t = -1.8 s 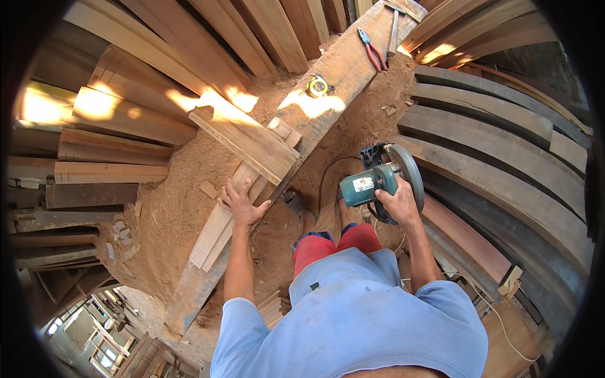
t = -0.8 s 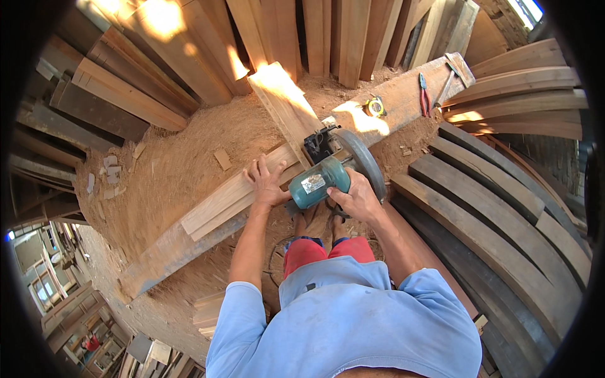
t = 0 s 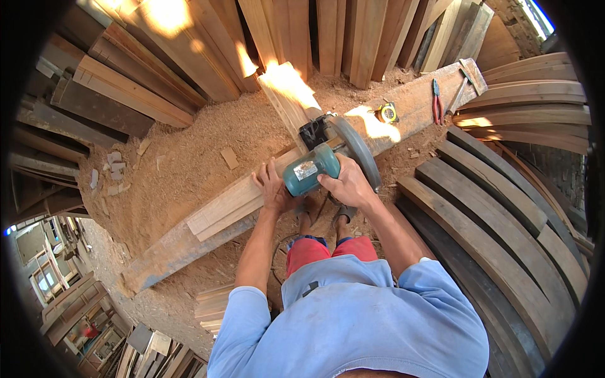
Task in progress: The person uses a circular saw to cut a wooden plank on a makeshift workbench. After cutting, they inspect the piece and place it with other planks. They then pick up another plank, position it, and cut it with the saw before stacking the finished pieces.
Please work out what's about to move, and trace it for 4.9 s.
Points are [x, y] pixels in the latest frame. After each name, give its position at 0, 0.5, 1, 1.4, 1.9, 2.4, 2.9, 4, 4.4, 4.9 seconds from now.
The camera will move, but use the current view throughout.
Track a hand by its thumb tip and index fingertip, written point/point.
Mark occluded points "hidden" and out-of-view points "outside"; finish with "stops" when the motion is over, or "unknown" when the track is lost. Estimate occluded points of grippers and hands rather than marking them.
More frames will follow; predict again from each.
teal circular saw: [328, 159] [314, 136] [377, 156] [409, 214] [396, 217] [390, 220] [384, 216] [368, 203] [356, 197] [352, 194]
wooden saw guide board: [291, 106] [291, 106] [291, 106] [291, 106] [304, 136] [289, 138] [290, 128] stops
left hand: [298, 196]/[294, 165] [298, 200]/[291, 169] [296, 199]/[290, 168] [291, 197]/[286, 166] [285, 196]/[300, 180] [278, 201]/[291, 183] [283, 202]/[295, 182] [283, 203]/[294, 183] [283, 203]/[295, 182] [288, 203]/[283, 171]
right hand: [322, 177]/[325, 166] [305, 148]/[311, 140] [375, 172]/[377, 154] [406, 218]/[407, 214] [393, 222]/[395, 216] [386, 227]/[388, 220] [381, 226]/[382, 217] [366, 220]/[367, 209] [351, 216]/[354, 203] [349, 215]/[354, 203]

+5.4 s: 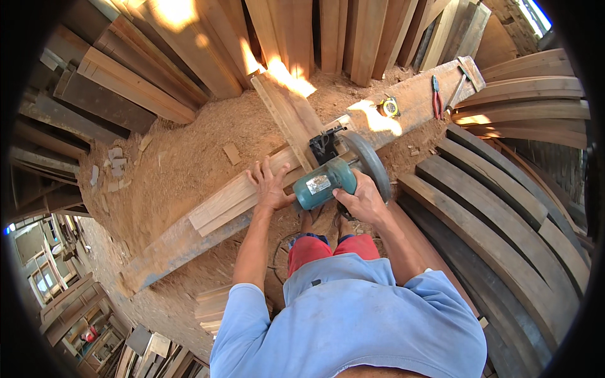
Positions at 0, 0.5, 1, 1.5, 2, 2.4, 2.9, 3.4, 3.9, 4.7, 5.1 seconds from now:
teal circular saw: [337, 173] [323, 169] [318, 160] [323, 162] [377, 192] [370, 189] [368, 185] [337, 175] [322, 170] [313, 153] [310, 147]
right hand: [337, 192]/[339, 180] [322, 190]/[324, 179] [314, 180]/[317, 168] [322, 180]/[326, 168] [376, 209]/[378, 200] [370, 207]/[372, 196] [367, 205]/[370, 195] [335, 198]/[337, 188] [322, 193]/[324, 183] [310, 172]/[312, 162] [306, 164]/[310, 157]

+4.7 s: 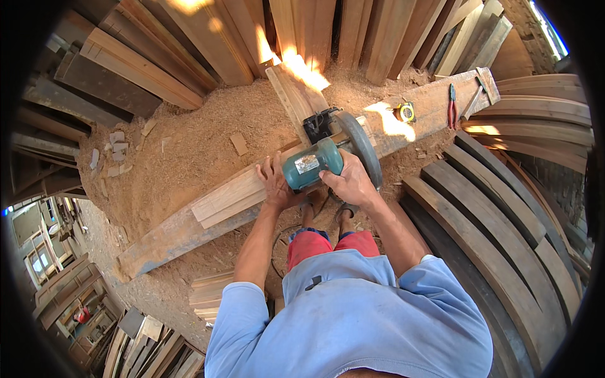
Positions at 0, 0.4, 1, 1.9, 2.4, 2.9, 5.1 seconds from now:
teal circular saw: [328, 154] [326, 148] [316, 126] [408, 228] [396, 227] [386, 223] [379, 238]
wooden saw guide board: [298, 102] [298, 102] [298, 102] [298, 102] [298, 102] [210, 179] [176, 203]
short notched timber piece: [265, 181] [265, 181] [265, 181] [265, 181] [265, 181] [265, 181] [292, 159]
left hand: [301, 193]/[295, 159] [300, 195]/[292, 157] [299, 195]/[295, 164] [287, 190]/[287, 159] [286, 190]/[287, 160] [242, 182]/[237, 178] [262, 187]/[266, 145]
right hand: [323, 174]/[326, 163] [320, 166]/[324, 158] [305, 138]/[313, 132] [402, 236]/[404, 230] [392, 234]/[394, 225] [387, 223]/[389, 219] [376, 242]/[377, 242]

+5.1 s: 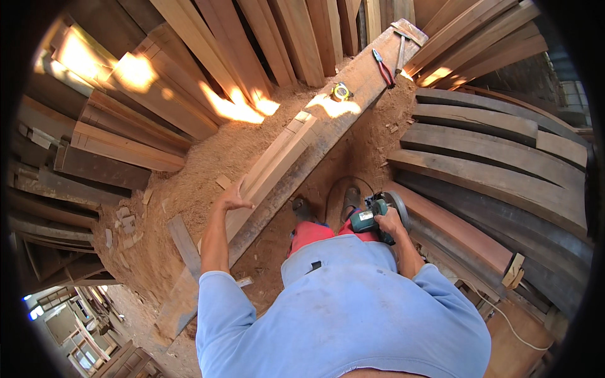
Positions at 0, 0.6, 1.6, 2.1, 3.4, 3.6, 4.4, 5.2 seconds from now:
teal circular saw: [378, 214] [371, 213] [367, 210] [369, 202] hidden hidden [352, 159] [352, 159]
short notched timber piece: [265, 174] [262, 185] [267, 184] [262, 190] [284, 177] [283, 174] [262, 185] [262, 185]
left hand: [252, 209]/[244, 174] [262, 212]/[246, 177] [273, 208]/[251, 178] [273, 207]/[250, 181] [275, 218]/[249, 187] [276, 216]/[250, 185] [280, 202]/[253, 178] [278, 200]/[258, 172]
right hand: [377, 218]/[378, 218] [368, 218]/[371, 216] [362, 216]/[366, 210] [368, 205]/[372, 205] [368, 171]/[369, 171] [363, 173]/[365, 172] [366, 196]/[367, 195] [323, 185]/[326, 184]

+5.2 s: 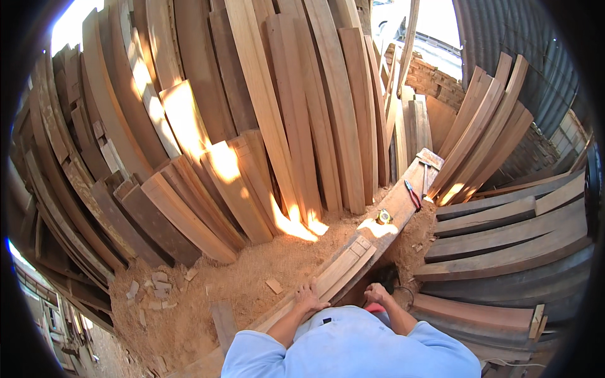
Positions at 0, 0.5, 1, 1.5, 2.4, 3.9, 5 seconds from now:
reddish-brown plank: [293, 113] [293, 113] [293, 113] [297, 98] [228, 147] [372, 98] [367, 84]
long pale yellow plank: [262, 104] [262, 104] [262, 104] [262, 104] [262, 104] [262, 104] [248, 93]
left hand: [328, 303]/[312, 278] [328, 297]/[313, 279] [324, 305]/[306, 287] [326, 307]/[312, 294] [279, 192]/[273, 180] [328, 198]/[313, 194] [271, 117]/[235, 112]
right hand: [366, 294]/[367, 293] [355, 259]/[355, 258] [322, 172]/[327, 163] [289, 99]/[307, 87] [284, 136]/[277, 121] [382, 90]/[377, 94] [335, 101]/[337, 91]

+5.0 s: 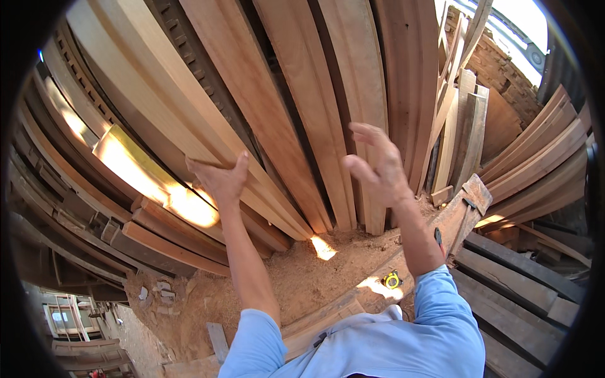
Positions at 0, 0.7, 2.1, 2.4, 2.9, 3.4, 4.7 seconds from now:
long pale yellow plank: [194, 128] [301, 199] [450, 108] [490, 98] [464, 79] [445, 106] [448, 133]
left hand: [242, 155]/[186, 156] [293, 243]/[283, 208] [468, 149]/[431, 111] [484, 148]/[454, 101] [330, 278]/[321, 269] [343, 284]/[337, 272] [280, 151]/[240, 133]
right hand: [344, 159]/[356, 125] [360, 269]/[334, 184] [472, 163]/[501, 128] [454, 147]/[508, 127] [451, 82]/[485, 61] [448, 93]/[446, 84] [294, 159]/[332, 97]

